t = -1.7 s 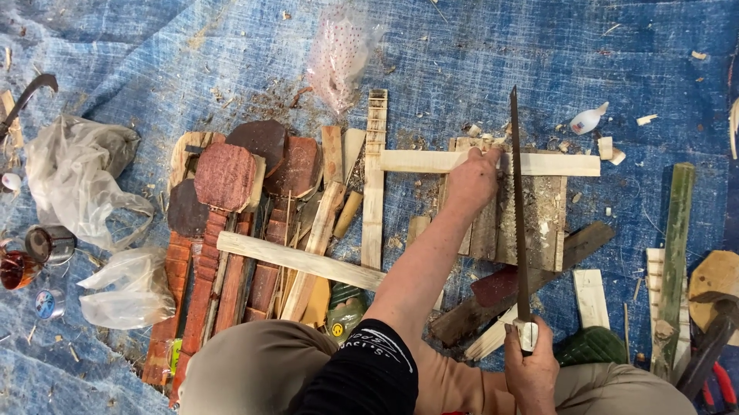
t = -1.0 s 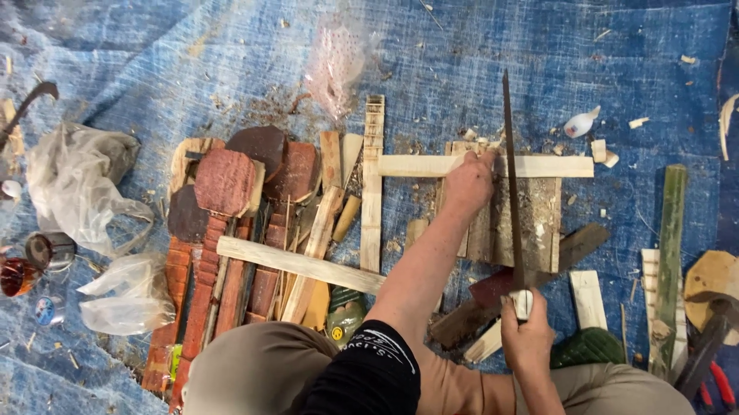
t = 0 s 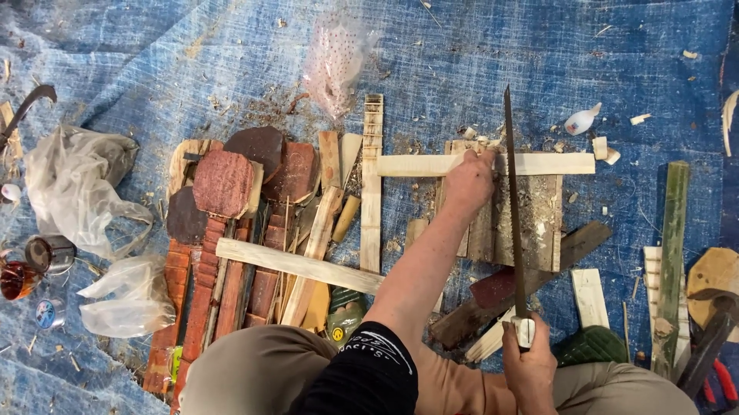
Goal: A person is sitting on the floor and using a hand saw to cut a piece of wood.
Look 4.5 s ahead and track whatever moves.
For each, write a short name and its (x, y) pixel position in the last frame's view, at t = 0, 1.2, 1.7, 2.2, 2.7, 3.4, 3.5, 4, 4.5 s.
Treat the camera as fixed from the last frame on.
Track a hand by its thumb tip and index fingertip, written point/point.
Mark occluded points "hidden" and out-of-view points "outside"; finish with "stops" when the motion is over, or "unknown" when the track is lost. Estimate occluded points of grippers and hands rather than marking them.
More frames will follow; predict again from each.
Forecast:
hand saw with white and black handle: (515, 220) (511, 194) (512, 180) (511, 184) (511, 185) (509, 201) (512, 230) (510, 219) (507, 199)
right hand: (508, 330)/(529, 316) (505, 296)/(526, 282) (506, 284)/(525, 270) (505, 290)/(522, 275) (503, 289)/(518, 279) (499, 309)/(517, 297) (502, 340)/(524, 326) (503, 330)/(524, 314) (500, 307)/(513, 297)

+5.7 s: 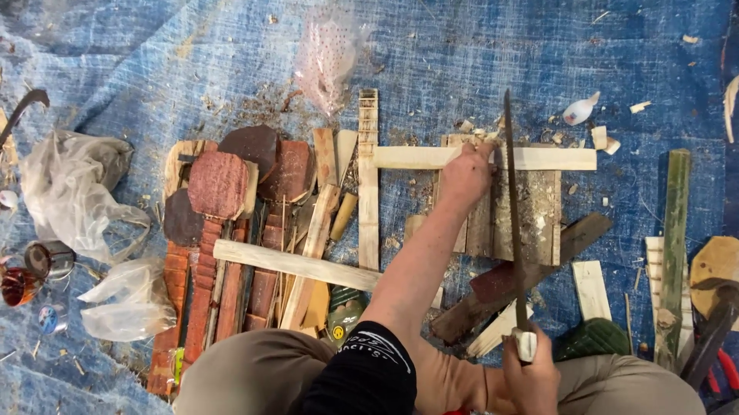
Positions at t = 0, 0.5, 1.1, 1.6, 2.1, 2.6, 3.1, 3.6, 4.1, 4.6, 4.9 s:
hand saw with white and black handle: (515, 228) (513, 219) (515, 234) (515, 217) (510, 185) (510, 169) (510, 169) (535, 188) (653, 227) (655, 242) (625, 221)
pale flat wood strip: (485, 158) (484, 157) (483, 159) (486, 156) (482, 158) (482, 158) (482, 162) (501, 172) (515, 168) (499, 152) (492, 167)
left hand: (486, 150)/(491, 148) (479, 155)/(487, 144) (480, 157)/(486, 149) (482, 156)/(490, 146) (480, 156)/(488, 146) (487, 162)/(488, 146) (487, 167)/(489, 152) (500, 174)/(509, 158) (504, 186)/(505, 166) (490, 158)/(494, 153) (454, 170)/(462, 169)
right hand: (508, 344)/(529, 327) (505, 335)/(520, 322) (507, 349)/(525, 331) (506, 328)/(526, 311) (501, 294)/(514, 284) (503, 273)/(519, 267) (506, 264)/(521, 260) (517, 293)/(526, 285) (583, 337)/(597, 330) (579, 344)/(597, 340) (560, 344)/(574, 337)

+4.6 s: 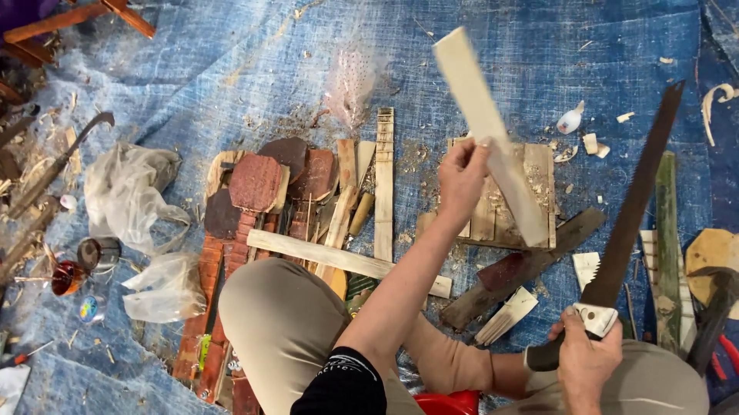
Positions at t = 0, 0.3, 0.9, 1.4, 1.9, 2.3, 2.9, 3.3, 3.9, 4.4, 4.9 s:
hand saw with white and black handle: (629, 219) (605, 207) (513, 197) (503, 198) (504, 202) (502, 199) (498, 184) (499, 184) (500, 184) (502, 183) (506, 189)
pale flat wood strip: (493, 141) (489, 164) (517, 171) (516, 154) (518, 155) (518, 157) (517, 157) (518, 156) (520, 159) (523, 164) (525, 162)
left hand: (485, 145)/(489, 142) (457, 166)/(464, 167) (476, 172)/(473, 164) (476, 173)/(477, 156) (479, 169)/(480, 155) (479, 168)/(480, 158) (478, 168)/(480, 158) (478, 168)/(480, 158) (480, 170)/(481, 160) stops
right hand: (571, 314)/(587, 310) (555, 319)/(568, 313) (508, 299)/(524, 284) (502, 297)/(524, 283) (507, 303)/(527, 287) (507, 297)/(526, 282) (504, 281)/(520, 268) (503, 277)/(523, 264) (505, 276)/(524, 264) (502, 277)/(520, 265) (503, 286)/(522, 274)

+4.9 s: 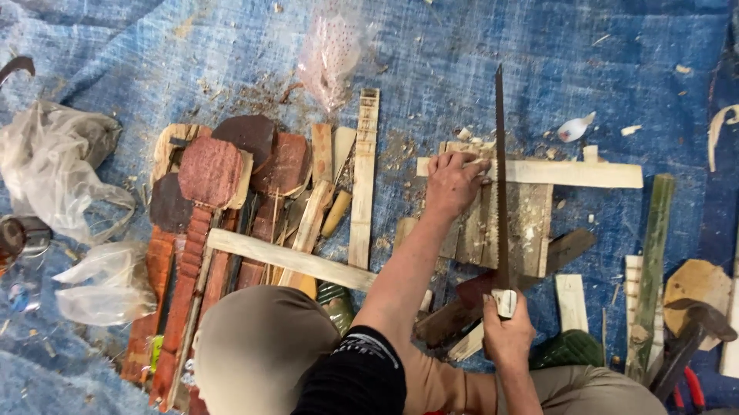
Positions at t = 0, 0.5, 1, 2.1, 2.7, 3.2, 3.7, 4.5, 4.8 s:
hand saw with white and black handle: (502, 197) (500, 215) (501, 223) (499, 209) (498, 188) (499, 182) (500, 184) (501, 225) (501, 190)
right hand: (490, 304)/(510, 291) (489, 322)/(510, 310) (493, 333)/(512, 319) (489, 314)/(505, 304) (487, 291)/(498, 284) (490, 284)/(503, 278) (490, 286)/(500, 281) (490, 331)/(506, 321) (489, 291)/(507, 281)

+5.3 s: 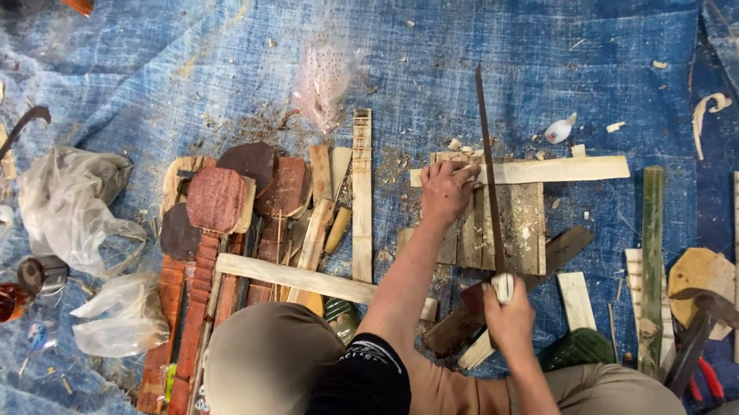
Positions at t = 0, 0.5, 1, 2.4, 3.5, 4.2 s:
hand saw with white and black handle: (492, 190) (491, 189) (491, 188) (495, 188) (495, 189) (499, 222)
right hand: (488, 291)/(502, 281) (488, 289)/(503, 278) (489, 285)/(504, 278) (487, 288)/(504, 279) (488, 290)/(501, 281) (492, 326)/(510, 312)

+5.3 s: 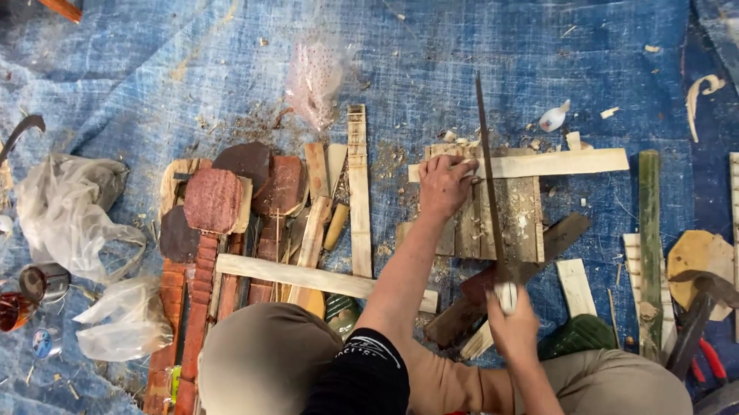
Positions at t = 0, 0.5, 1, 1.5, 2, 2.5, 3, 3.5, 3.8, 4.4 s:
hand saw with white and black handle: (492, 197) (493, 205) (494, 219) (497, 223) (489, 177) (496, 229) (496, 229) (491, 180) (491, 182) (494, 201)
right hand: (491, 299)/(502, 291) (494, 310)/(510, 297) (495, 325)/(515, 310) (498, 330)/(519, 313) (486, 277)/(503, 265) (497, 336)/(514, 320) (494, 336)/(512, 321) (486, 282)/(501, 271) (486, 285)/(501, 276) (492, 304)/(510, 295)

